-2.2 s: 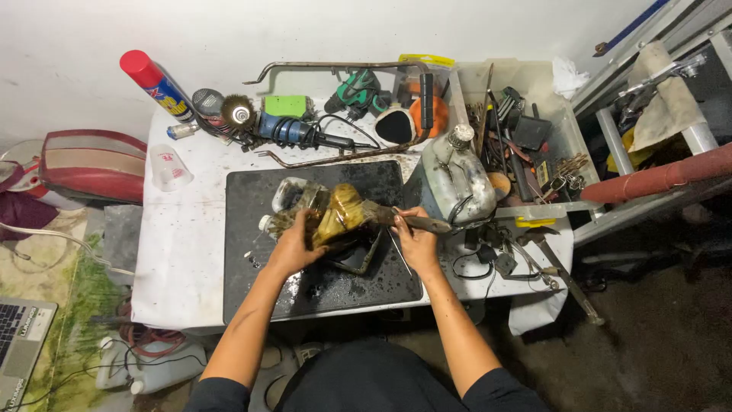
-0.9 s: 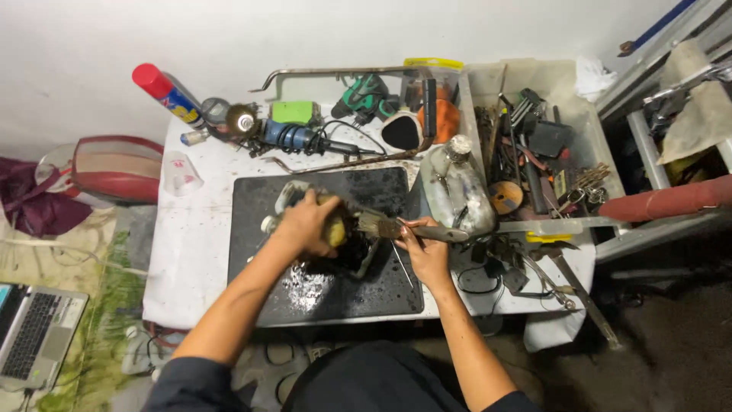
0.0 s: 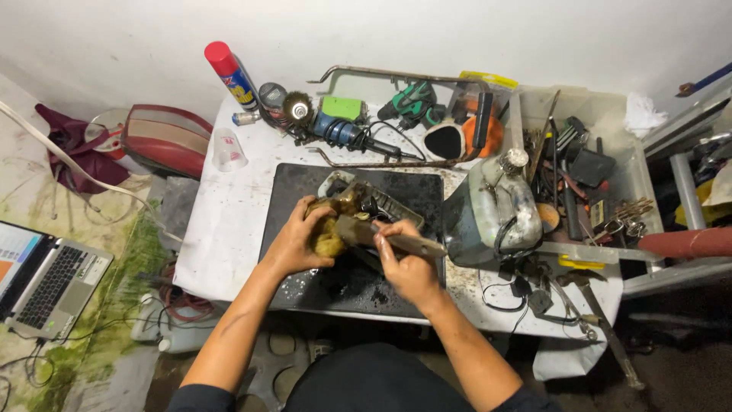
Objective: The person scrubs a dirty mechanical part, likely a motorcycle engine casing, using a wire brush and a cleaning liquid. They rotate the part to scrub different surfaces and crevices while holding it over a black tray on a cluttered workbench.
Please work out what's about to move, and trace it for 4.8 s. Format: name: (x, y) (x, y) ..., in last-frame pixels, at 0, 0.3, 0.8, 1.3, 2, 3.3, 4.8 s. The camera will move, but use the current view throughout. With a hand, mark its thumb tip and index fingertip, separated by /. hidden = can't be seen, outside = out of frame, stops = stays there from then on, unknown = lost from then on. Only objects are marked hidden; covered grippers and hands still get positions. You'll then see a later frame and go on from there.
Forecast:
dirty yellow plastic reservoir tank: (333, 227) (336, 224) (336, 224) (337, 218) (344, 213) (348, 215) (349, 221)
flat wooden-handled brush: (389, 238) (383, 242) (380, 253) (386, 241) (391, 228) (390, 229) (386, 239)
left hand: (331, 264)/(334, 209) (332, 261)/(333, 204) (333, 260)/(336, 207) (333, 255)/(335, 204) (337, 252)/(338, 204) (352, 254)/(354, 198) (354, 261)/(353, 201)
right hand: (375, 237)/(379, 237) (367, 241)/(369, 240) (368, 244)/(363, 249) (374, 243)/(371, 244) (381, 225)/(385, 223) (378, 226)/(379, 227) (380, 241)/(382, 247)

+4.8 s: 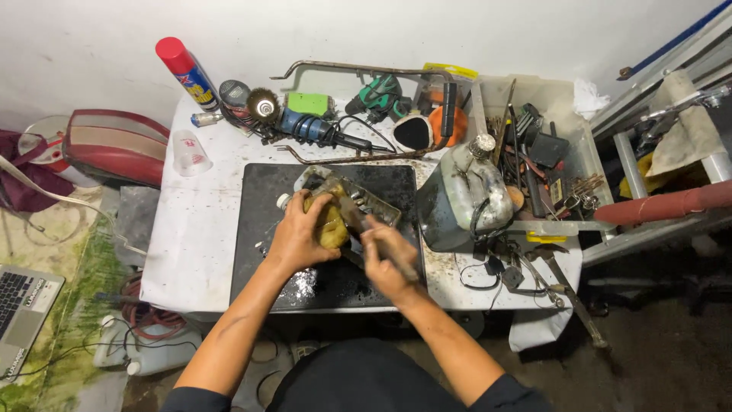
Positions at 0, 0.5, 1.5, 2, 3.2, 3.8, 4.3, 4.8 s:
dirty yellow plastic reservoir tank: (328, 217) (321, 217) (308, 207) (292, 224) (321, 218) (314, 198) (318, 193) (324, 195)
flat wooden-handled brush: (368, 232) (372, 229) (427, 209) (394, 215) (366, 253) (369, 266) (391, 249) (402, 241)
left hand: (336, 258)/(330, 197) (326, 255)/(320, 199) (316, 250)/(284, 185) (277, 225)/(242, 199) (321, 228)/(275, 205) (320, 211)/(269, 186) (323, 209)/(273, 182) (321, 207)/(275, 185)
right hand: (363, 235)/(365, 241) (358, 227)/(363, 229) (414, 200)/(422, 200) (386, 212)/(394, 210) (360, 249)/(364, 255) (364, 260)/(369, 263) (395, 243)/(399, 245) (406, 237)/(410, 239)

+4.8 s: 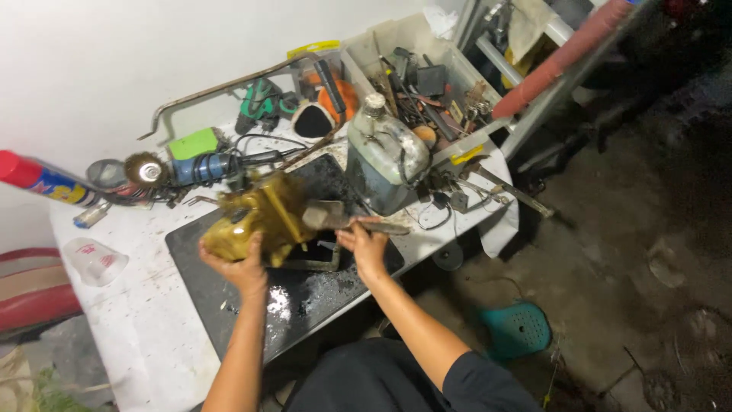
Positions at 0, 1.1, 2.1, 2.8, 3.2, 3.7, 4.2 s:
dirty yellow plastic reservoir tank: (258, 221) (275, 213) (259, 216) (270, 222) (260, 226) (275, 234) (292, 233)
flat wooden-handled brush: (352, 222) (369, 241) (344, 255) (328, 222) (333, 227) (320, 217) (336, 240)
left hand: (262, 234)/(204, 239) (274, 223)/(220, 231) (271, 227)/(204, 235) (262, 225)/(221, 233) (258, 233)/(214, 243) (276, 240)/(226, 246) (261, 242)/(242, 245)
right hand: (353, 217)/(358, 217) (369, 233)/(374, 233) (342, 249)/(347, 245) (324, 217)/(330, 215) (332, 222)/(337, 221) (322, 212)/(326, 213) (333, 236)/(339, 235)

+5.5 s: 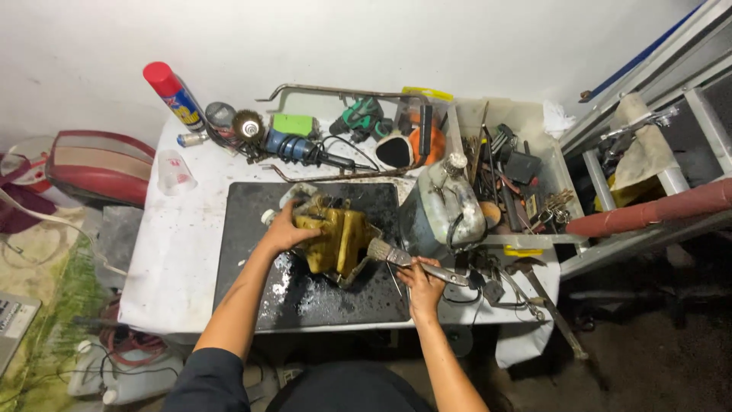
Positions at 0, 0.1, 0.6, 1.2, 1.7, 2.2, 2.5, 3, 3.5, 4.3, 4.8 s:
dirty yellow plastic reservoir tank: (332, 237) (332, 235) (334, 240) (316, 243) (310, 228) (309, 232) (312, 233) (317, 232) (315, 220) (317, 213) (318, 205)
flat wooden-handled brush: (415, 262) (413, 261) (413, 261) (381, 232) (366, 257) (341, 227) (383, 266) (372, 265) (373, 253) (367, 240) (389, 237)
left hand: (326, 233)/(302, 201) (328, 234)/(304, 201) (322, 237)/(302, 205) (322, 250)/(294, 219) (307, 250)/(273, 241) (315, 259)/(277, 240) (311, 261)/(276, 240) (310, 266)/(284, 241) (304, 261)/(279, 240) (323, 242)/(292, 214) (334, 220)/(321, 211)
right hand: (414, 258)/(419, 258) (414, 256)/(418, 257) (411, 255)/(416, 256) (376, 227)/(382, 229) (358, 257)/(361, 256) (339, 223)/(345, 224) (381, 262)/(385, 262) (372, 260)/(375, 261) (373, 247)/(378, 249) (359, 240)/(361, 237) (382, 235)/(384, 233)

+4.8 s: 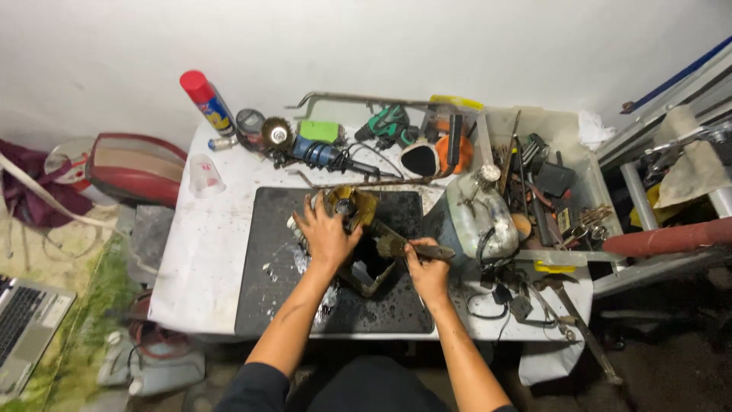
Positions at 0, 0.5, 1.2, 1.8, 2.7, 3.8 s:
flat wooden-handled brush: (413, 248) (400, 247) (394, 230) (394, 230) (390, 252) (378, 267)
left hand: (358, 229)/(345, 219) (314, 244)/(309, 248) stops
right hand: (406, 246)/(408, 245) (392, 244)/(396, 242) (386, 225)/(393, 225) (392, 222)/(397, 226) (386, 246)/(391, 250) (372, 260)/(376, 267)

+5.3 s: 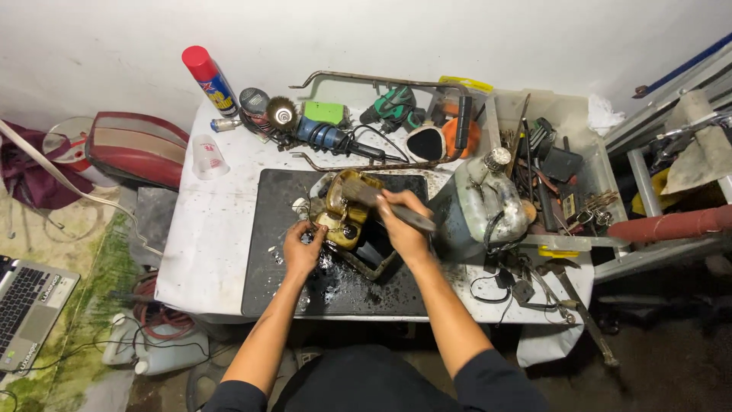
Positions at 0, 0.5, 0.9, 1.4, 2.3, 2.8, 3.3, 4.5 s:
flat wooden-handled brush: (387, 205) (393, 220) (377, 226) (371, 222) (388, 192) (394, 193) (385, 184) (380, 176)
right hand: (377, 199)/(383, 198) (384, 216)/(391, 221) (365, 225)/(371, 224) (368, 229)/(364, 230) (378, 194)/(377, 193) (382, 198)/(382, 194) (379, 193)/(377, 188) (377, 180)/(378, 177)

